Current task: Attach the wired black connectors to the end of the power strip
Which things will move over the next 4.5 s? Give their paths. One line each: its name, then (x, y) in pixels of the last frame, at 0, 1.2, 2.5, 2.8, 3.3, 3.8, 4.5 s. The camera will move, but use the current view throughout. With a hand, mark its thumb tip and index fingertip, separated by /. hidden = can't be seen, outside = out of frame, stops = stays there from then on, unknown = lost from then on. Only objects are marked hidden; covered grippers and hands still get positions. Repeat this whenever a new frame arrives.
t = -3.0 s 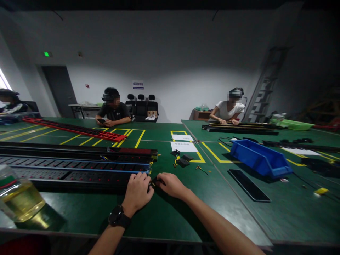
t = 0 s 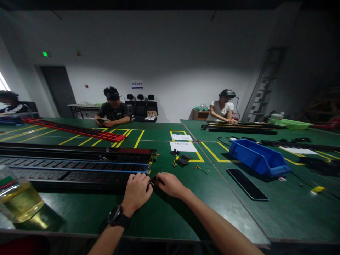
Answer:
short yellow-green wire: (174, 164) hidden (175, 165) (175, 164) (175, 165) (157, 157) (158, 155)
right hand: (158, 183)/(157, 183) (165, 170)/(164, 169) (178, 166)/(176, 168) (178, 167)/(176, 167) (177, 166)/(175, 166) (162, 157)/(160, 158) (162, 155)/(161, 154)

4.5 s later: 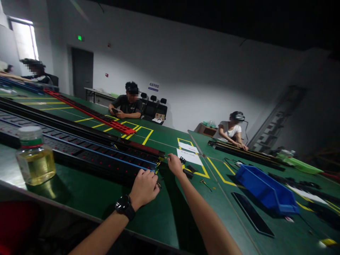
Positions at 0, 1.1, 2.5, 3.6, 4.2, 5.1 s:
right hand: (169, 158)/(168, 156) (182, 172)/(179, 170) (179, 174)/(177, 171) (178, 175)/(174, 173) stops

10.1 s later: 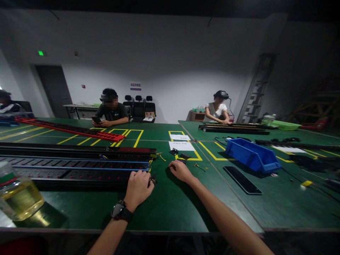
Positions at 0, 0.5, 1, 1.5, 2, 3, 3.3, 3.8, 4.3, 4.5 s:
left hand: (150, 180)/(149, 182) (150, 180)/(149, 182) (150, 180)/(149, 182) (150, 180)/(149, 183) (150, 180)/(149, 182) (150, 180)/(149, 182) (150, 181)/(149, 181) (155, 166)/(155, 166) (154, 158)/(154, 158) (148, 155)/(148, 156)
right hand: (172, 168)/(169, 168) (172, 168)/(169, 168) (172, 168)/(169, 168) (173, 168)/(169, 168) (173, 168)/(169, 169) (173, 168)/(169, 169) (172, 168)/(169, 168) (164, 166)/(161, 165) (168, 163)/(168, 159) (170, 164)/(169, 161)

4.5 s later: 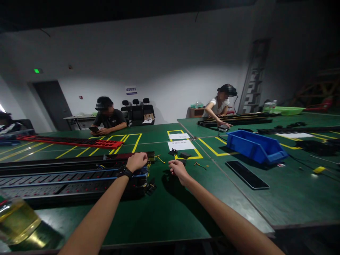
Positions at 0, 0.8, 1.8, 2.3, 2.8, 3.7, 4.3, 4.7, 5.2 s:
flat black end cap: (182, 163) (182, 163) (182, 163) (182, 163) (183, 158) (171, 163) (156, 164) (153, 166) (153, 167)
left hand: (146, 160)/(146, 161) (148, 162)/(148, 162) (152, 164)/(152, 163) (150, 161)/(151, 163) (150, 161)/(151, 162) (150, 162)/(152, 163) (150, 163)/(152, 163) (148, 163)/(150, 162) (146, 163)/(150, 163)
right hand: (169, 166)/(168, 163) (168, 168)/(166, 166) (167, 169)/(165, 168) (168, 169)/(165, 169) (185, 157)/(187, 159) (174, 167)/(172, 164) (156, 167)/(154, 165) (155, 170)/(151, 163) (155, 173)/(150, 162)

